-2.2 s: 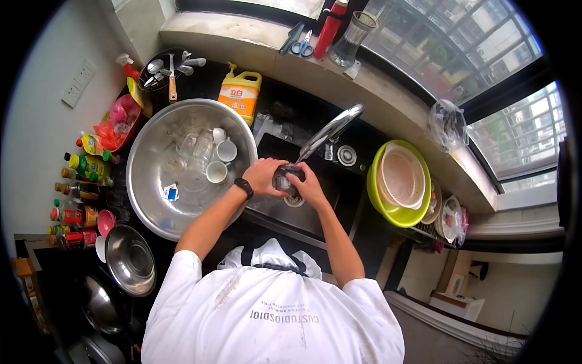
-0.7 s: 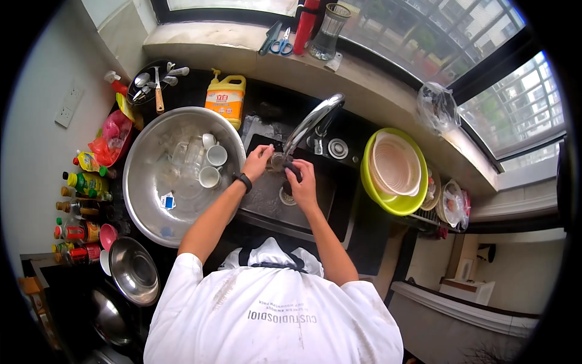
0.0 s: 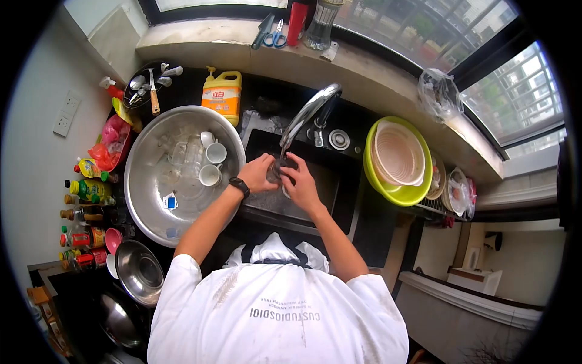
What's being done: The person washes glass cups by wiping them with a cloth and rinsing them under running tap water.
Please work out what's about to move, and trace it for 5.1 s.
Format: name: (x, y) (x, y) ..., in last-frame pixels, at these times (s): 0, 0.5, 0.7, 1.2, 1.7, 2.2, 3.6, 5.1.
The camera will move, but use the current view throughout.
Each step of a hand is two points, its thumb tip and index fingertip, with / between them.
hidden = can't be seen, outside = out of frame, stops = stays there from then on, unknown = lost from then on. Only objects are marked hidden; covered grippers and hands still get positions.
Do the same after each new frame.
dark dishcloth: (286, 167) (286, 185) (287, 177) (286, 192) (289, 174) (289, 177) (282, 194) (285, 193)
right hand: (283, 178)/(283, 170) (286, 194)/(281, 178) (288, 189)/(283, 173) (290, 188)/(283, 173) (293, 187)/(285, 172) (293, 190)/(282, 177) (281, 175)/(283, 167) (277, 180)/(282, 170)

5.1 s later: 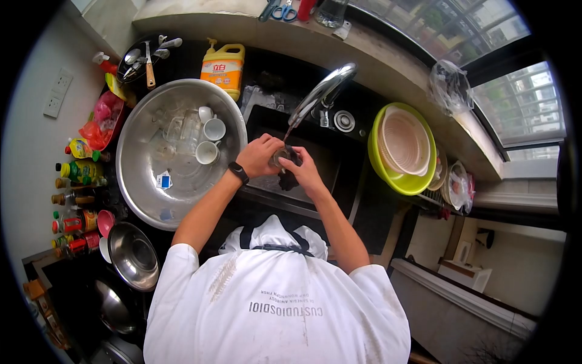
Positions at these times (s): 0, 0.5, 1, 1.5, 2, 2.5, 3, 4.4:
dark dishcloth: (288, 175) (295, 161) (280, 182) (287, 165) (295, 170) (281, 173) (288, 182) (315, 160)
left hand: (278, 166)/(283, 148) (280, 159)/(277, 138) (276, 159)/(278, 138) (275, 161)/(277, 140) (277, 156)/(279, 136) (278, 160)/(281, 141) (279, 162)/(283, 143) (283, 148)/(284, 140)
right hand: (281, 160)/(286, 150) (294, 163)/(293, 152) (286, 171)/(283, 151) (289, 170)/(284, 150) (295, 170)/(295, 158) (281, 149)/(280, 152) (282, 153)/(283, 154) (330, 145)/(329, 145)

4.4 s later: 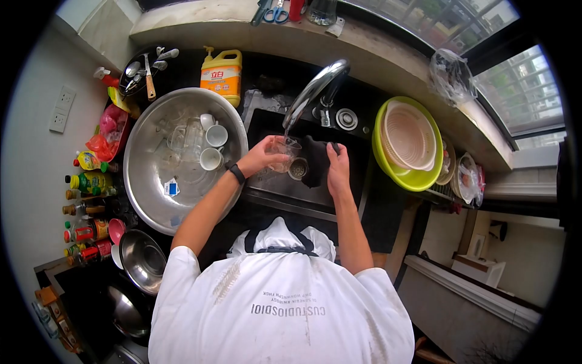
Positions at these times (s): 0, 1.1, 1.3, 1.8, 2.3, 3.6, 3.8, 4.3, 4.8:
dark dishcloth: (316, 160) (279, 151) (277, 158) (285, 159) (277, 167) (274, 174) (281, 163) (281, 166) (279, 177)
left hand: (282, 150)/(284, 143) (278, 164)/(282, 137) (278, 164)/(282, 139) (283, 167)/(278, 138) (282, 165)/(275, 138) (281, 166)/(273, 140) (282, 166)/(273, 139) (280, 162)/(272, 138) (280, 173)/(276, 146)
right hand: (330, 144)/(330, 145) (282, 172)/(279, 159) (280, 172)/(280, 155) (279, 162)/(284, 146) (278, 164)/(280, 146) (273, 168)/(279, 151) (271, 173)/(279, 152) (271, 178)/(280, 154) (280, 175)/(279, 161)

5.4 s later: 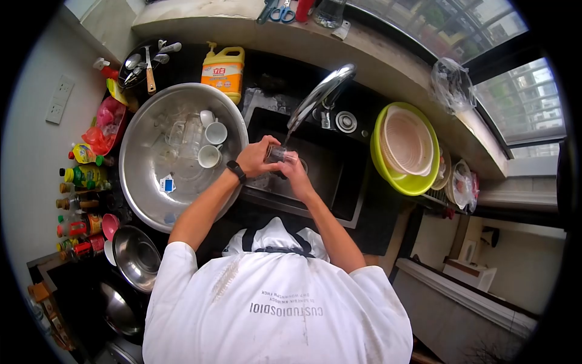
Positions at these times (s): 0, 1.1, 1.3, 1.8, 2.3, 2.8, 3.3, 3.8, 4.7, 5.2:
clear glass cup: (277, 155) (280, 157) (279, 157) (279, 157) (281, 159) (278, 153) (277, 143) (278, 144) (285, 148) (280, 148)
dark dishcloth: (281, 167) (284, 176) (279, 180) (284, 174) (283, 175) (283, 172) (308, 184) (299, 187) (299, 192) (298, 193)
left hand: (281, 167)/(275, 142) (282, 170)/(276, 143) (283, 171)/(277, 145) (282, 169)/(275, 143) (283, 170)/(276, 145) (283, 168)/(274, 142) (281, 158)/(279, 126) (282, 160)/(278, 128) (285, 164)/(285, 134) (284, 164)/(281, 133)
right hand: (280, 163)/(280, 153) (296, 159)/(282, 154) (290, 160)/(281, 152) (299, 155)/(281, 152) (296, 158)/(282, 154) (292, 160)/(284, 153) (312, 176)/(314, 173) (300, 182)/(305, 176) (302, 187)/(307, 182) (301, 187)/(306, 182)

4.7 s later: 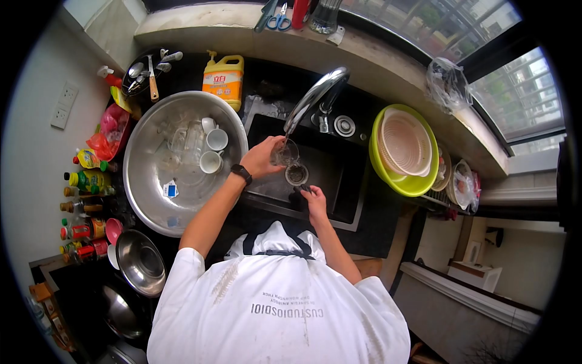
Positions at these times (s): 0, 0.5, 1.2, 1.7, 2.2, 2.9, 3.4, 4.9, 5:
clear glass cup: (284, 152) (279, 152) (282, 169) (229, 167) (184, 182) (125, 229) (130, 225) (126, 221) (126, 221)
dark dishcloth: (299, 196) (298, 197) (298, 198) (295, 199) (289, 189) (276, 168) (282, 172) (281, 181) (281, 178)
left hand: (284, 168)/(283, 138) (283, 167)/(279, 137) (277, 183)/(274, 159) (231, 182)/(216, 149) (195, 192)/(166, 171) (134, 227)/(112, 229) (140, 227)/(119, 223) (141, 180)/(122, 170) (164, 171)/(139, 162)
right hand: (301, 191)/(307, 186) (301, 190)/(306, 186) (302, 192)/(307, 187) (297, 192)/(301, 187) (295, 177)/(298, 173) (286, 153)/(287, 148) (295, 159)/(296, 154) (294, 167)/(296, 161) (294, 166)/(296, 160)

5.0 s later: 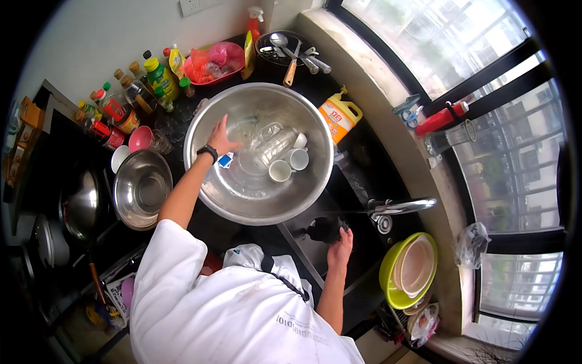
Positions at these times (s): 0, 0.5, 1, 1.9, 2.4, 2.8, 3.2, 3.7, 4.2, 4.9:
dark dishcloth: (325, 229) (327, 243) (330, 228) (336, 238) (336, 240) (348, 235) (351, 222) (335, 221) (341, 220) (342, 217)
clear glass cup: (246, 130) (244, 140) (339, 200) (345, 215) stops
left hand: (239, 142)/(226, 115) (252, 149)/(237, 127) (332, 212)/(345, 188) (336, 227)/(353, 207) (334, 227)/(344, 206) stops
right hand: (342, 229)/(345, 226) (343, 240)/(343, 236) (347, 238)/(345, 228) (341, 245)/(348, 234) (339, 246)/(346, 234) (349, 241)/(359, 231) (346, 223)/(367, 218) (339, 216)/(336, 214) (337, 214)/(338, 213) (341, 211)/(339, 211)

